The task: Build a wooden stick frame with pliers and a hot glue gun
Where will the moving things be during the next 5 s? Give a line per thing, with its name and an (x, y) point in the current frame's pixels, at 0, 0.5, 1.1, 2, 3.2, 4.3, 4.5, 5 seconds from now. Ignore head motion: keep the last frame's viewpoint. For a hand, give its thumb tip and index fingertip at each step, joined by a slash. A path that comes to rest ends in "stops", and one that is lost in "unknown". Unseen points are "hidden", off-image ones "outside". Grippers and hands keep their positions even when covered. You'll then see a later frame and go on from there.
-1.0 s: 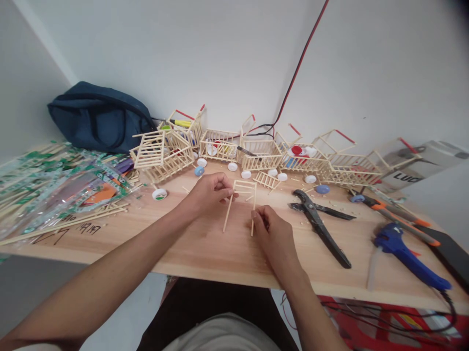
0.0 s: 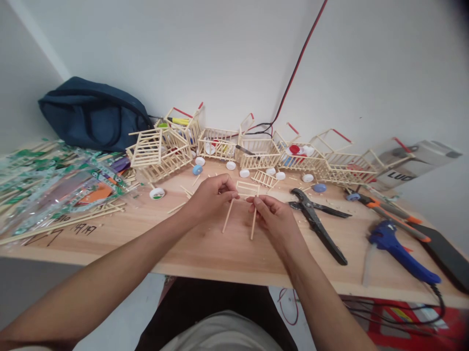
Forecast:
right hand: (254, 198)/(247, 202) (254, 198)/(253, 207) stops

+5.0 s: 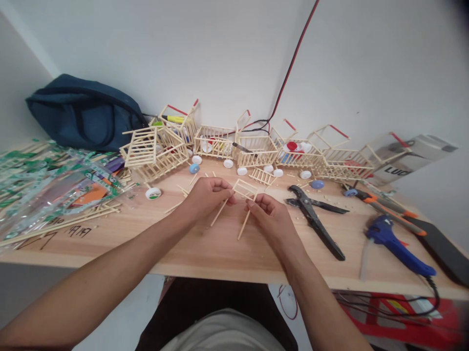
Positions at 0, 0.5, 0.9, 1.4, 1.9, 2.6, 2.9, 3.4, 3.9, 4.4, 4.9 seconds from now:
short wooden stick: (242, 195) (242, 196) (242, 196) (242, 196) (242, 196) (241, 195) (238, 193) (212, 195) (212, 195) (212, 195) hidden
short wooden stick: hidden hidden hidden hidden hidden hidden hidden (215, 178) (217, 179) (218, 181) (239, 195)
left hand: (236, 193)/(235, 193) (237, 193)/(235, 195) (236, 193)/(235, 195) (237, 193)/(235, 194) (236, 194)/(234, 194) (235, 195)/(236, 195) (230, 188)/(229, 192) (202, 189)/(203, 194) unknown

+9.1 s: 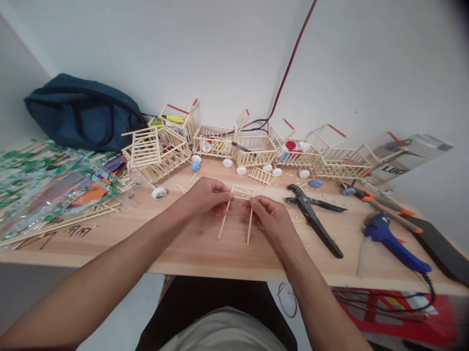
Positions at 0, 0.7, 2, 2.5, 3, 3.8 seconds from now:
short wooden stick: (240, 198) (240, 198) (241, 198) (241, 198) (241, 199) (236, 218)
right hand: (250, 198)/(243, 206) (248, 199)/(246, 207) (249, 199)/(247, 211) (249, 199)/(247, 210) (249, 200)/(248, 211) (245, 207)/(249, 215)

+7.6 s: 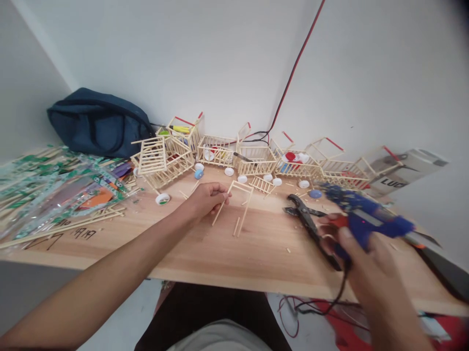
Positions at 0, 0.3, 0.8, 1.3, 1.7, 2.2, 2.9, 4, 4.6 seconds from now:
U-shaped wooden stick frame: (237, 198) (235, 196) (236, 195) (237, 200) (238, 208) stops
blue hot glue gun: (363, 219) (282, 207) (278, 207) (294, 210) (291, 208) (288, 209) (289, 208) (284, 212) (282, 212)
short wooden stick: (236, 226) (236, 226) (236, 226) (236, 226) (236, 226) (236, 226) (240, 226) (241, 196) (242, 196)
left hand: (231, 196)/(231, 197) (229, 193)/(227, 194) (229, 192)/(231, 196) (230, 198)/(230, 203) (231, 203)/(231, 206) (227, 202)/(228, 205) (234, 224)/(234, 227) (240, 197)/(236, 196) (237, 197)/(235, 197)
right hand: (323, 225)/(314, 217) (273, 218)/(267, 215) (272, 216)/(263, 220) (285, 215)/(274, 219) (282, 214)/(271, 218) (280, 216)/(269, 222) (280, 215)/(269, 221) (276, 222)/(267, 235) (274, 222)/(267, 238)

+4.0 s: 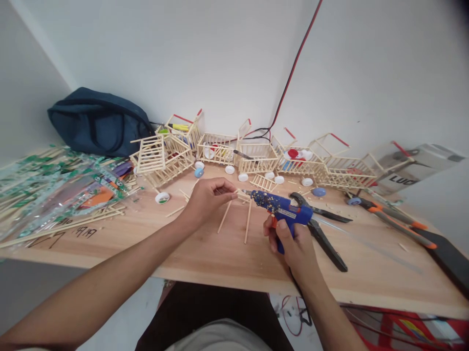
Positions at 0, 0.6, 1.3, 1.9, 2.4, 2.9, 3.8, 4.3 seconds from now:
right hand: (277, 221)/(267, 234) (275, 221)/(268, 237) (274, 220)/(273, 243) (273, 221)/(275, 245) (273, 221)/(275, 245) (273, 221)/(275, 246) (273, 222)/(275, 246) (275, 221)/(274, 242)

